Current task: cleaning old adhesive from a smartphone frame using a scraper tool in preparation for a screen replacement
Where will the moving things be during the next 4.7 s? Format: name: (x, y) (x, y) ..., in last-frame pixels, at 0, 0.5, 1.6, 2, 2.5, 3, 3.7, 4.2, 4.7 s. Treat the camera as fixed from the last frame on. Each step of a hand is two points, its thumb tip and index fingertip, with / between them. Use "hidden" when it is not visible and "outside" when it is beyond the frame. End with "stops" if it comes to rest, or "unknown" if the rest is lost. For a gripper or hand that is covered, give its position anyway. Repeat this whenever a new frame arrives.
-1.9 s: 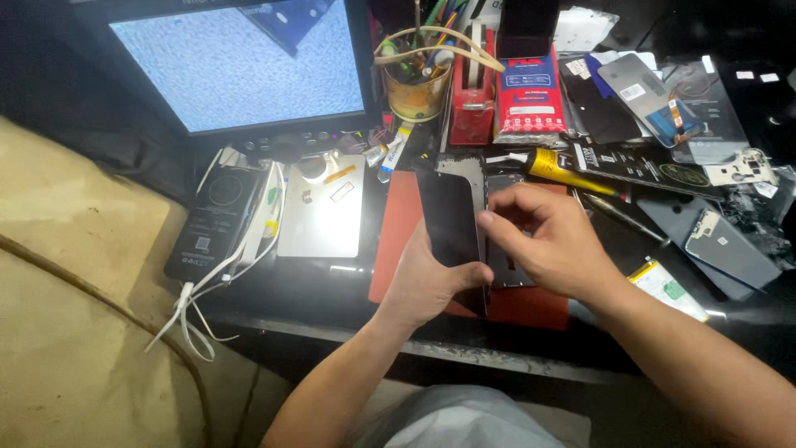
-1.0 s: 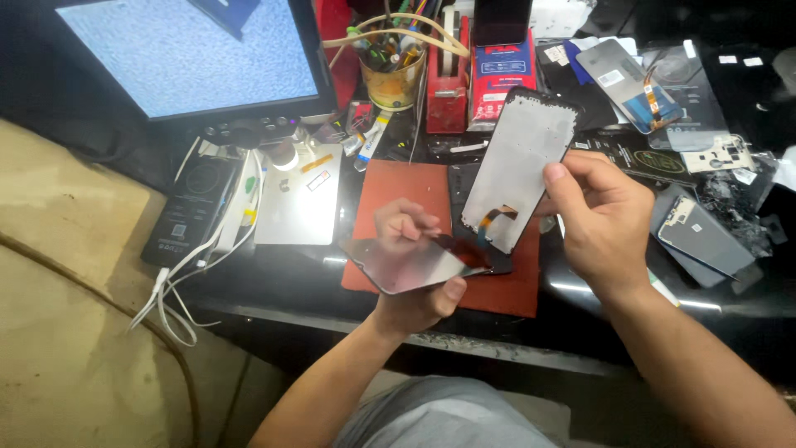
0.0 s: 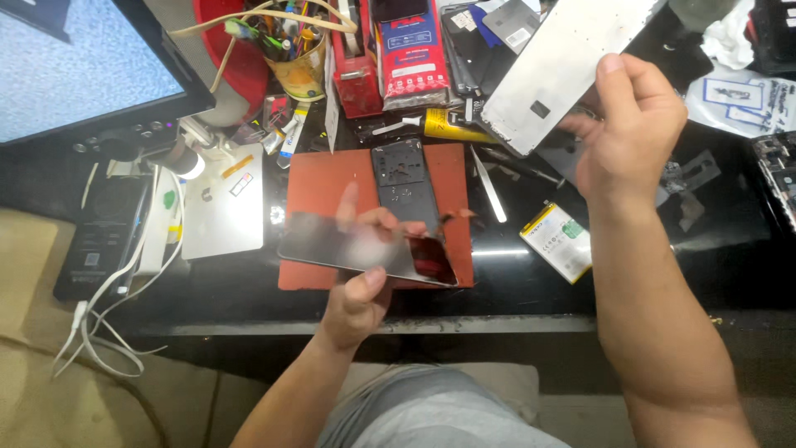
phone display panel with flex cable: (367, 250) (472, 195) (703, 195) (702, 220) stops
phone frame with silver plate: (566, 65) (507, 80) (443, 142) (435, 176) (407, 207) (394, 264) (312, 212) (318, 215) (307, 217)
left hand: (380, 268)/(355, 187) (473, 242)/(483, 197) (745, 237)/(706, 207) (342, 152)/(356, 132) (334, 184)/(369, 152) (359, 276)/(387, 175) (279, 202)/(281, 133) (288, 205)/(294, 134) (269, 204)/(285, 133)
right hand: (608, 60)/(593, 63) (542, 95)/(530, 98) (480, 135)/(468, 137) (472, 158)/(462, 173) (443, 189)/(427, 203) (417, 224)/(400, 230) (420, 209)/(416, 201) (418, 217)/(416, 211) (413, 220)/(412, 212)

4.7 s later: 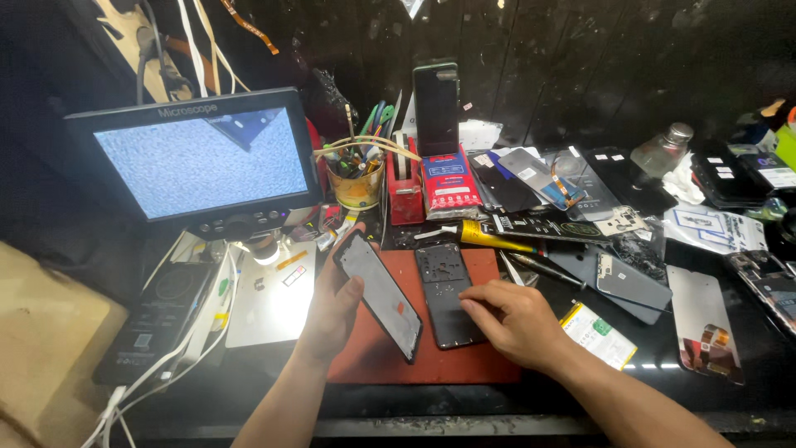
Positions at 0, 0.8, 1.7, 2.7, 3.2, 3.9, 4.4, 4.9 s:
phone frame with silver plate: (378, 296) (373, 292) (370, 291) (361, 343) (363, 350) (362, 348) (362, 339) (362, 336)
thin metal scraper tool: (511, 270) (511, 270) (507, 271) (461, 343) (489, 335) (445, 349) (439, 344) (433, 341)
left hand: (357, 279)/(360, 228) (351, 270)/(354, 228) (349, 275)/(350, 226) (350, 374)/(327, 310) (348, 382)/(322, 318) (349, 378)/(321, 318) (350, 364)/(327, 307) (348, 361)/(326, 300)
right hand: (466, 305)/(462, 300) (463, 304)/(459, 299) (500, 260)/(502, 255) (456, 351)/(451, 328) (488, 339)/(477, 317) (453, 351)/(435, 337) (454, 343)/(431, 334) (451, 339)/(426, 331)

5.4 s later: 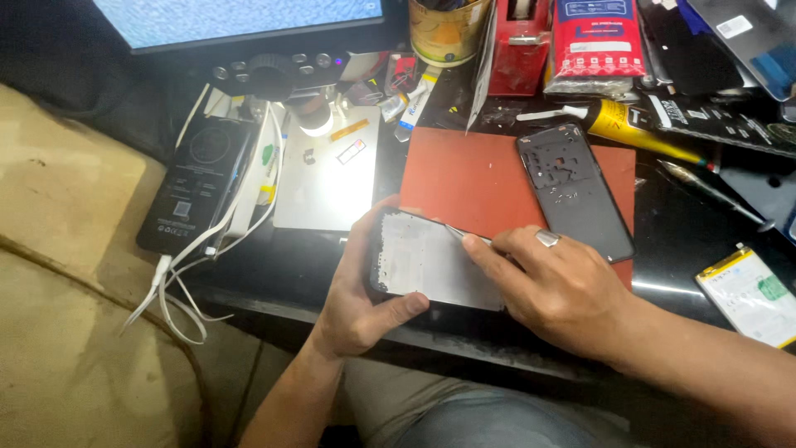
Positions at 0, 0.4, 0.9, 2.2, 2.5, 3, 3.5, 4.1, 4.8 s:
phone frame with silver plate: (442, 261) (435, 265) (433, 267) (429, 267) (436, 269) (451, 263) (454, 263) (452, 250) (452, 247)
thin metal scraper tool: (470, 236) (439, 231) (436, 234) (421, 229) (438, 233) (514, 250) (526, 251) (531, 250) (533, 247)
left hand: (425, 297)/(396, 201) (422, 308)/(394, 207) (423, 308)/(393, 208) (429, 309)/(394, 209) (434, 315)/(399, 210) (434, 305)/(401, 205) (435, 302)/(402, 203) (428, 280)/(397, 193) (427, 276)/(396, 188)
right hand: (516, 261)/(470, 240) (469, 262)/(435, 235) (470, 264)/(431, 236) (448, 266)/(419, 235) (466, 269)/(436, 240) (538, 279)/(517, 254) (559, 276)/(531, 256) (567, 267)/(542, 253) (568, 265)/(544, 252)

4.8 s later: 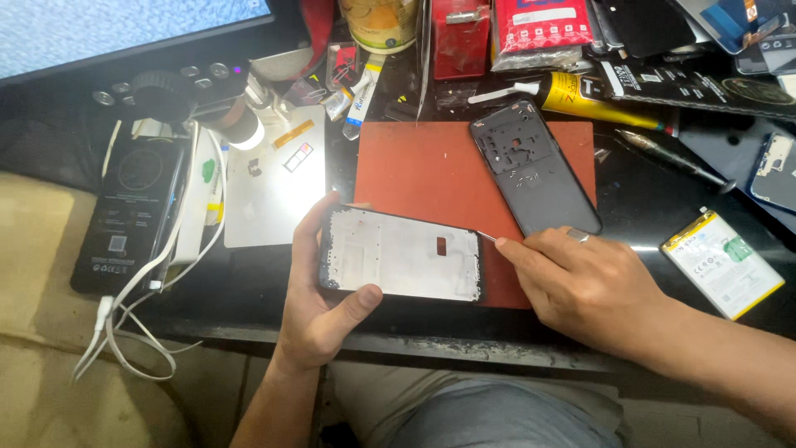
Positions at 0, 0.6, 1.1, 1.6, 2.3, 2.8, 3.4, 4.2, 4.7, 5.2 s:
thin metal scraper tool: (493, 239) (490, 239) (488, 238) (487, 238) (470, 234) (468, 236) (447, 236) (416, 231) (420, 232) (383, 227)
left hand: (376, 289)/(336, 197) (377, 286)/(339, 194) (382, 289)/(342, 190) (387, 288)/(345, 189) (392, 299)/(344, 193) (393, 305)/(343, 196) (398, 314)/(344, 199) stops
right hand: (529, 253)/(503, 244) (529, 252)/(502, 244) (530, 256)/(503, 245) (533, 260)/(500, 242) (519, 258)/(487, 247) (515, 251)/(479, 242) (484, 257)/(454, 243) (460, 261)/(418, 238) (458, 261)/(423, 238) (418, 264)/(381, 234)

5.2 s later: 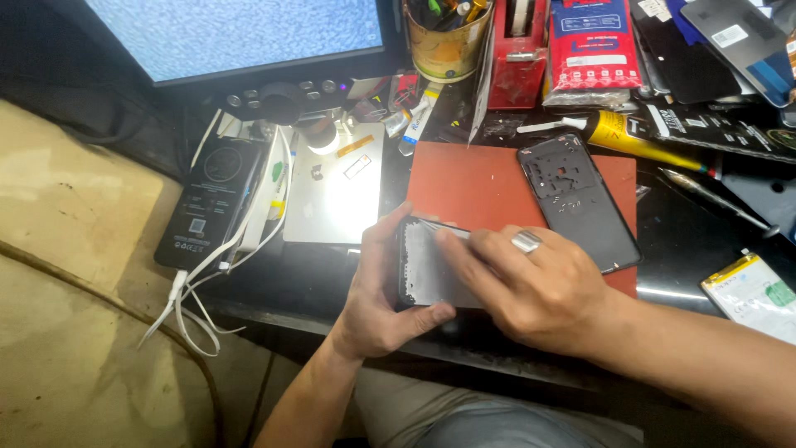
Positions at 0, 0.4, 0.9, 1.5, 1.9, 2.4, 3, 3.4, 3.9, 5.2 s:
phone frame with silver plate: (453, 268) (452, 269) (449, 269) (453, 308) (441, 359) (438, 256) (444, 250) (447, 249) (446, 250) (449, 256)
thin metal scraper tool: (446, 229) (451, 233) (438, 226) (433, 244) (480, 234) (555, 232) (531, 256) (526, 256) (525, 254) (506, 247)
left hand: (448, 311)/(407, 206) (451, 312)/(408, 208) (450, 310)/(410, 207) (428, 348)/(414, 222) (372, 371)/(406, 220) (417, 287)/(392, 192) (425, 273)/(400, 191) (428, 274)/(402, 192) (427, 274)/(401, 192) (436, 294)/(408, 198)
right hand: (476, 264)/(443, 235) (483, 264)/(451, 240) (472, 258)/(439, 231) (482, 290)/(440, 252) (502, 254)/(487, 219) (572, 240)/(561, 237) (568, 280)/(540, 258) (561, 278)/(535, 261) (558, 276)/(534, 258) (548, 267)/(511, 251)

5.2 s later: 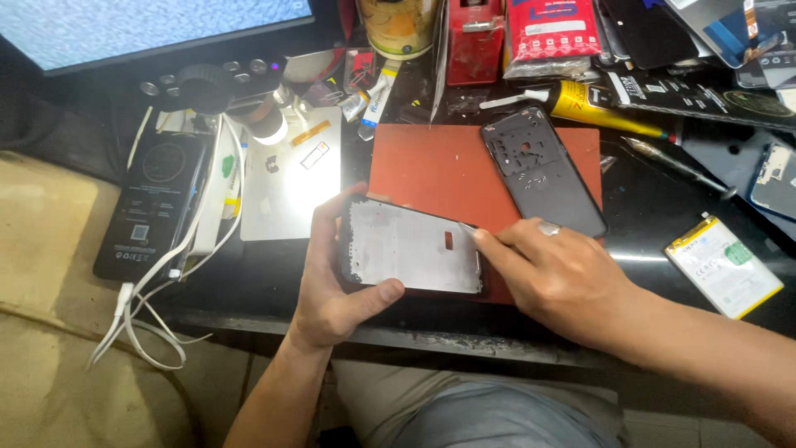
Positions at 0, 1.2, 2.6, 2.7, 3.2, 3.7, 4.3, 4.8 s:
phone frame with silver plate: (412, 246) (413, 255) (407, 269) (410, 266) (415, 255) (415, 253) (416, 249) (417, 259)
thin metal scraper tool: (473, 230) (460, 228) (381, 226) (392, 221) (433, 223) (433, 221) (479, 225) (397, 216)
left hand: (400, 287)/(365, 187) (405, 305)/(361, 205) (407, 312)/(361, 215) (409, 311)/(363, 213) (407, 298)/(359, 205) (408, 299)/(360, 206) (405, 291)/(355, 200) (410, 307)/(362, 210)
right hand: (516, 248)/(478, 234) (496, 253)/(464, 235) (411, 268)/(384, 235) (430, 256)/(394, 226) (469, 251)/(438, 227) (473, 250)/(437, 225) (511, 249)/(481, 228) (443, 248)/(401, 224)

